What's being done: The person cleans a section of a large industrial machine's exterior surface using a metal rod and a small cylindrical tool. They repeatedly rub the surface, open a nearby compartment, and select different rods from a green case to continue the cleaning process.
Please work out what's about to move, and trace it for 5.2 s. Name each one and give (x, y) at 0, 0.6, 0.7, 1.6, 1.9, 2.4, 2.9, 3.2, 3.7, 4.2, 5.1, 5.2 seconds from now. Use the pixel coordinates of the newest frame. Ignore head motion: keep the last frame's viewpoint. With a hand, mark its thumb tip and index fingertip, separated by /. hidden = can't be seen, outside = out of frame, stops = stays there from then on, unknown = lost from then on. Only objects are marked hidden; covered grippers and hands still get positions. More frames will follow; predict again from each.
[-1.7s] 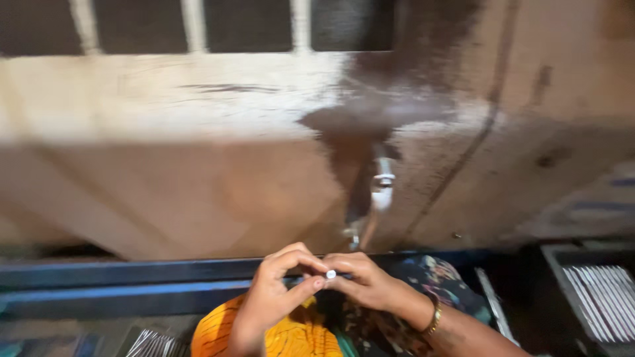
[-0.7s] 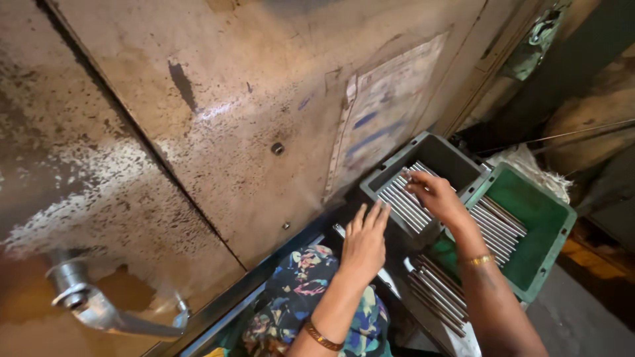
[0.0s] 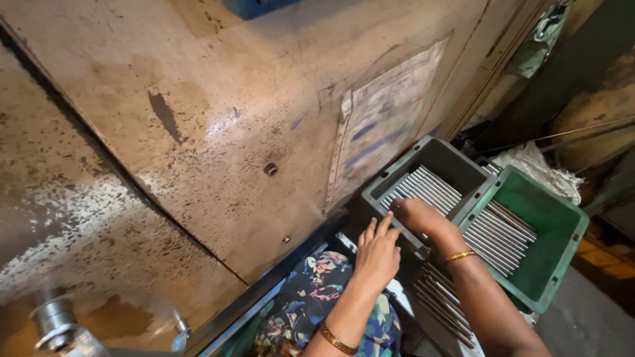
left hand: (397, 251)/(401, 229) (397, 251)/(401, 229) (397, 252)/(400, 229) (397, 249)/(400, 229) (398, 249)/(402, 230) (398, 249)/(401, 230) (397, 247)/(401, 230) (396, 247)/(398, 230) (396, 245)/(400, 231) (402, 264)/(410, 259) (401, 261)/(411, 261) (403, 258)/(411, 260)
right hand: (396, 214)/(396, 209) (400, 218)/(390, 208) (396, 218)/(390, 210) (402, 221)/(392, 209) (403, 228)/(399, 217) (398, 212)/(383, 200) (396, 211)/(384, 200) (395, 211)/(383, 200) (407, 187)/(394, 180) (443, 250)/(422, 237) (435, 266)/(434, 258) (432, 269)/(426, 256)

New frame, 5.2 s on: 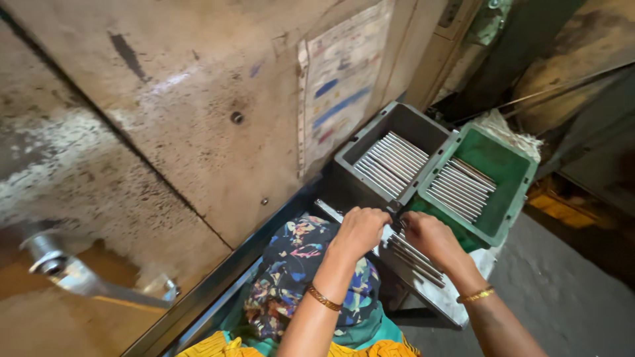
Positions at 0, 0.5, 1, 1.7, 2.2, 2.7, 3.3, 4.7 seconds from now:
dull steel rod: (402, 227) (395, 230) (368, 231) (320, 218) (335, 222) (369, 197) (211, 220) outside
left hand: (381, 222)/(389, 223) (374, 291)/(364, 279) (378, 243)/(368, 229) (329, 225)/(335, 221) (363, 242)/(352, 227) (377, 257)/(353, 224) (186, 302)/(177, 279) outside
right hand: (409, 231)/(403, 219) (396, 212)/(392, 189) (375, 235)/(371, 219) (360, 256)/(347, 258) (343, 216)/(335, 216) (423, 166)/(398, 169) (283, 170)/(195, 201) (61, 312)/(41, 276)

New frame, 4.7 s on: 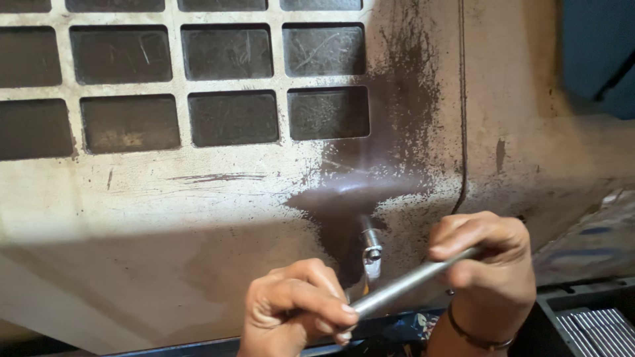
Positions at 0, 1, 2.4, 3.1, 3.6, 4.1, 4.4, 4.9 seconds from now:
dull steel rod: (409, 283) (569, 198) (600, 158) (532, 203) (543, 232) (539, 237) (554, 242) (546, 230)
sliding machine door with window grid: (218, 169) (218, 169) (151, 170) (183, 169) stops
left hand: (338, 320)/(343, 317) (393, 262)/(414, 242) (333, 275)/(361, 275) (359, 269)/(377, 279) stops
right hand: (459, 281)/(443, 251) (566, 213)/(553, 191) (621, 218)/(622, 228) (577, 222)/(552, 240) (541, 211)/(542, 225) (524, 189)/(513, 183) (558, 216)/(531, 198) (556, 211)/(526, 196)

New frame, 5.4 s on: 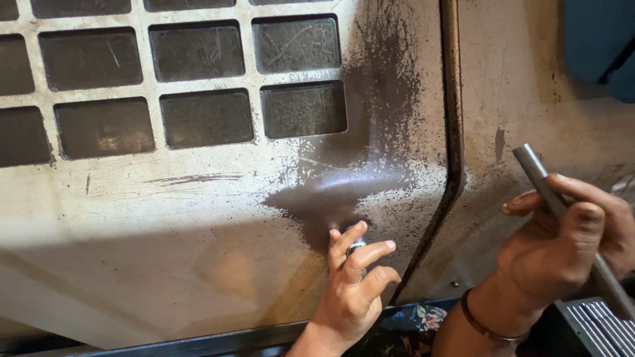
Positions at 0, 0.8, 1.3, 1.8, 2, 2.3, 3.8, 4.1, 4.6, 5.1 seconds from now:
dull steel rod: (575, 230) (565, 229) (568, 232) (565, 231) (564, 232) (566, 233) (552, 232) (552, 230) (589, 223) (605, 230)
sliding machine door with window grid: (199, 174) (199, 173) (199, 173) (200, 173) (201, 172) (199, 173) (202, 173) (202, 174) (179, 178) (179, 176)
left hand: (377, 271)/(392, 282) (380, 271)/(392, 283) (376, 271)/(390, 282) (378, 273)/(390, 285) (379, 273)/(391, 285) (377, 274)/(389, 286) (380, 277)/(390, 287) (380, 279)/(389, 291) (359, 274)/(372, 284) (353, 274)/(370, 279)
right hand: (590, 210)/(555, 194) (574, 201)/(541, 185) (577, 204)/(544, 189) (574, 204)/(539, 190) (572, 205)/(539, 195) (573, 207)/(542, 192) (561, 205)/(527, 190) (562, 203)/(530, 188) (600, 197)/(563, 185) (619, 205)/(575, 189)

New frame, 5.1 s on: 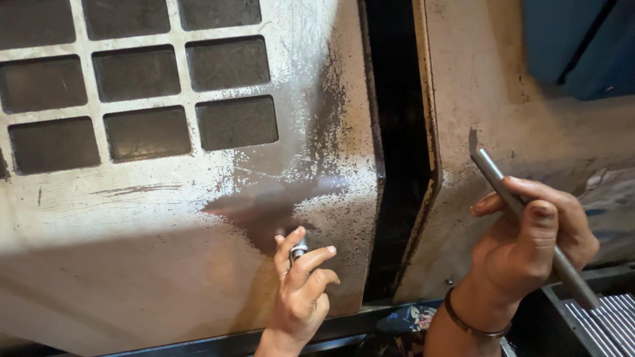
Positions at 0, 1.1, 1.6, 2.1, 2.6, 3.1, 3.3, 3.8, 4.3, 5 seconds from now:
dull steel rod: (536, 228) (524, 223) (524, 222) (519, 234) (593, 273) (622, 307) (612, 298) (565, 294) (310, 188) (277, 144)
sliding machine door with window grid: (144, 182) (142, 183) (146, 182) (149, 183) (143, 181) (139, 181) (134, 185) (61, 202) outside (20, 190)
left hand: (318, 276)/(332, 281) (317, 279)/(331, 284) (319, 279)/(331, 285) (321, 277)/(333, 281) (311, 273)/(325, 279) (311, 276)/(325, 280) (307, 280)/(322, 281) (251, 294)/(267, 288) (201, 293)/(218, 285) (210, 288)/(224, 282)
right hand: (544, 203)/(513, 188) (539, 199)/(508, 186) (542, 196)/(510, 186) (530, 205)/(497, 188) (601, 236)/(551, 212) (603, 244)/(552, 221) (573, 236)/(527, 212) (545, 257)/(434, 212) (298, 151)/(282, 157) (262, 141)/(253, 142)

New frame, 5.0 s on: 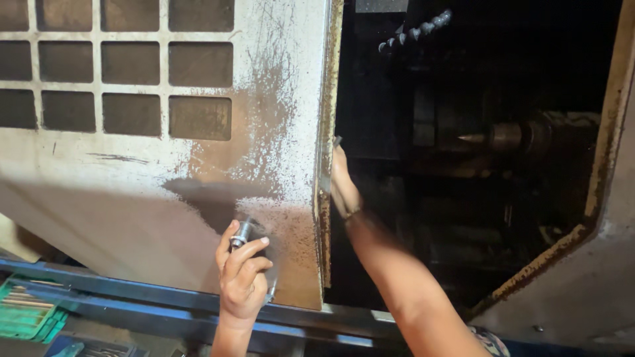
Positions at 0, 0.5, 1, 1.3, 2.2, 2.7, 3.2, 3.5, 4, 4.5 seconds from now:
dull steel rod: (337, 144) (348, 140) (346, 132) (332, 131) hidden hidden (306, 135) (306, 135) (306, 135) hidden
shiny machined steel rod: hidden (337, 132) (331, 146) (351, 135) (335, 141) (324, 146) (320, 179) (378, 169) hidden hidden
sliding machine door with window grid: (129, 156) (142, 164) (139, 165) (138, 165) (141, 174) (138, 163) (108, 163) (121, 160) (177, 160) (182, 162)
left hand: (253, 265)/(266, 263) (253, 269)/(263, 266) (255, 272)/(267, 269) (255, 270)/(267, 266) (260, 267)/(269, 274) (247, 258)/(260, 253) (227, 254)/(213, 242) (219, 250)/(200, 225) (225, 231)/(219, 219) (272, 249)/(265, 235)
right hand: (325, 139)/(317, 139) (379, 126)/(352, 128) (365, 116)/(340, 126) (336, 128)/(339, 130) (326, 143)/(328, 127) (312, 159)/(331, 127) (314, 189)/(321, 167) (368, 190)/(376, 162) unknown

